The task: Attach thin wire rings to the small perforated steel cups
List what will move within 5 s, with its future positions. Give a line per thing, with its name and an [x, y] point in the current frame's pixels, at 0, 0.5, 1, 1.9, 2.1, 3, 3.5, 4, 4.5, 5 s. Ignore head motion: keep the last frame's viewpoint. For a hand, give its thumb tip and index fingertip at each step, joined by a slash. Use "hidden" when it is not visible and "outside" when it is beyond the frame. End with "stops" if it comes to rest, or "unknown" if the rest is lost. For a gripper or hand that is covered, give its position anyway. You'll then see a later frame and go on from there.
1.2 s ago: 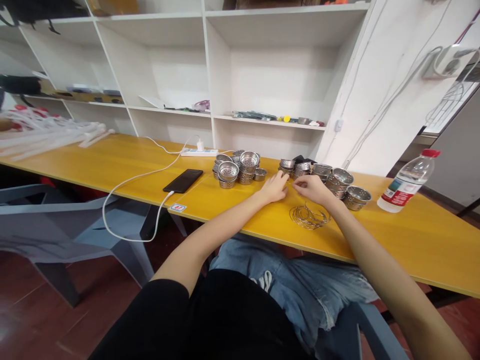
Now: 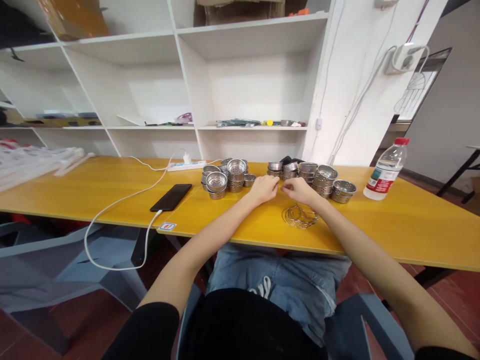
small perforated steel cup: [326, 173] [326, 173] [326, 173] [319, 178] [319, 177] [275, 191] [281, 194] stops
left hand: [276, 185]/[277, 185] [274, 185]/[275, 185] [276, 186]/[279, 185] [276, 188]/[278, 184] [276, 189]/[278, 185] [284, 197]/[278, 189] [282, 190]/[276, 179] [275, 181]/[278, 181] [273, 179]/[275, 179] [277, 184]/[277, 187]
right hand: [283, 189]/[283, 193] [282, 188]/[282, 193] [280, 187]/[282, 192] [308, 174]/[309, 178] [310, 173]/[312, 180] [274, 187]/[274, 191] [278, 176]/[281, 180] [281, 172]/[287, 182] [280, 180]/[281, 183] [281, 184]/[279, 188]

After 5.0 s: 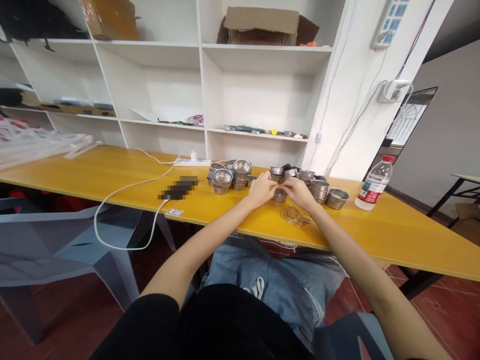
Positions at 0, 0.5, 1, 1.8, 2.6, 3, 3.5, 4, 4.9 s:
right hand: [281, 187]/[279, 190] [279, 186]/[278, 188] [277, 203]/[280, 185] [270, 201]/[273, 177] [268, 202]/[269, 178] [268, 202]/[269, 178] [267, 203]/[269, 178] [267, 203]/[268, 182] [266, 203]/[273, 191]

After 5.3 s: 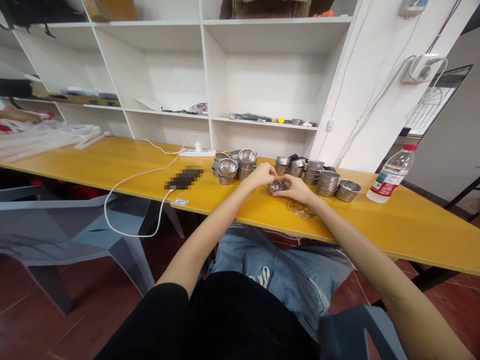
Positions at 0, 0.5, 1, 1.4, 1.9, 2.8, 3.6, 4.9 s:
left hand: [273, 179]/[278, 181] [271, 177]/[273, 182] [281, 191]/[274, 172] [277, 192]/[282, 173] [278, 194]/[288, 165] [279, 195]/[278, 177] stops
right hand: [272, 195]/[277, 184] [274, 183]/[278, 191] [285, 172]/[286, 175] [284, 174]/[284, 175] [283, 174]/[280, 178] [281, 177]/[279, 183] [279, 183]/[280, 185] [281, 179]/[283, 178]

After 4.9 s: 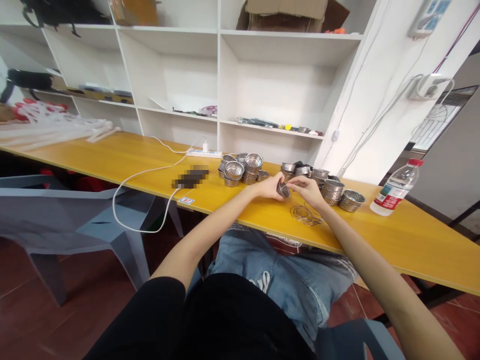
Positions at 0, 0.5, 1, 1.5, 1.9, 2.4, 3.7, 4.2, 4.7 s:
small perforated steel cup: [283, 190] [286, 191] [287, 188] [276, 185] [275, 184] hidden [263, 182] stops
thin wire ring: hidden hidden hidden hidden hidden hidden [306, 209] [305, 203] [302, 198]
left hand: [283, 201]/[281, 183] [286, 202]/[283, 183] [290, 200]/[282, 185] [279, 191]/[274, 182] [276, 187]/[276, 182] [276, 186]/[273, 188] [291, 193]/[291, 192] stops
right hand: [286, 185]/[287, 184] [286, 186]/[285, 185] [287, 183]/[286, 184] [291, 186]/[287, 185] [291, 188]/[286, 188] [292, 189]/[287, 188] [305, 212]/[312, 210] [306, 200]/[309, 198] [305, 203]/[305, 200]

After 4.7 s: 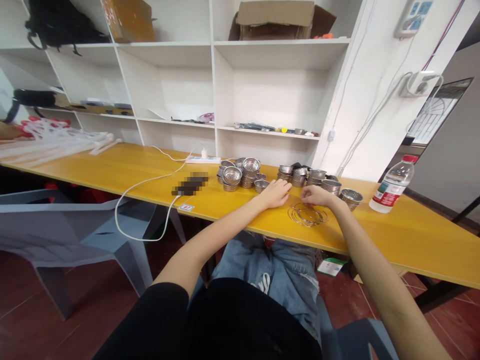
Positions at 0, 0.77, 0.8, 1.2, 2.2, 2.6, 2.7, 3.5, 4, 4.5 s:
small perforated steel cup: [331, 185] [331, 185] [331, 185] [331, 185] [327, 183] [314, 177] [300, 176] [290, 190] stops
thin wire ring: [300, 199] [300, 188] [300, 188] [320, 175] [325, 180] [311, 175] [300, 177] [289, 186] [293, 186] [291, 182]
left hand: [287, 194]/[288, 193] [286, 195]/[287, 194] [286, 195]/[287, 194] [286, 195]/[287, 194] [285, 194]/[286, 194] [290, 194]/[290, 189] [293, 194]/[290, 186] [290, 190]/[285, 186] [291, 188]/[289, 190] [285, 183]/[285, 183]
right hand: [303, 203]/[303, 201] [304, 186]/[302, 189] [304, 185]/[302, 188] [322, 169]/[318, 170] [325, 180]/[325, 185] [312, 171]/[311, 176] [299, 174]/[301, 180] [290, 189]/[289, 191] [291, 188]/[289, 190] [292, 184]/[290, 185]

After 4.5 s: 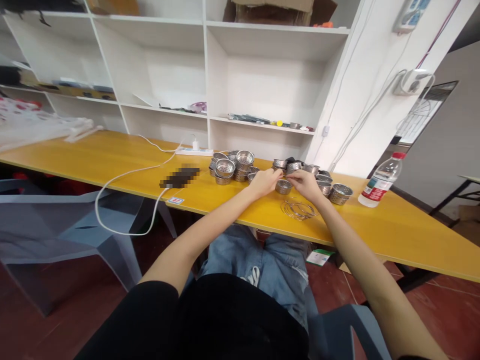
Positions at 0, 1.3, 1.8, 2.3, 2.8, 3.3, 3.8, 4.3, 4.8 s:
left hand: [280, 177]/[279, 177] [280, 177]/[280, 179] [287, 191]/[281, 168] [290, 195]/[284, 172] [289, 197]/[284, 177] [288, 197]/[284, 176] [288, 197]/[284, 176] [289, 196]/[284, 176] [289, 188]/[288, 178]

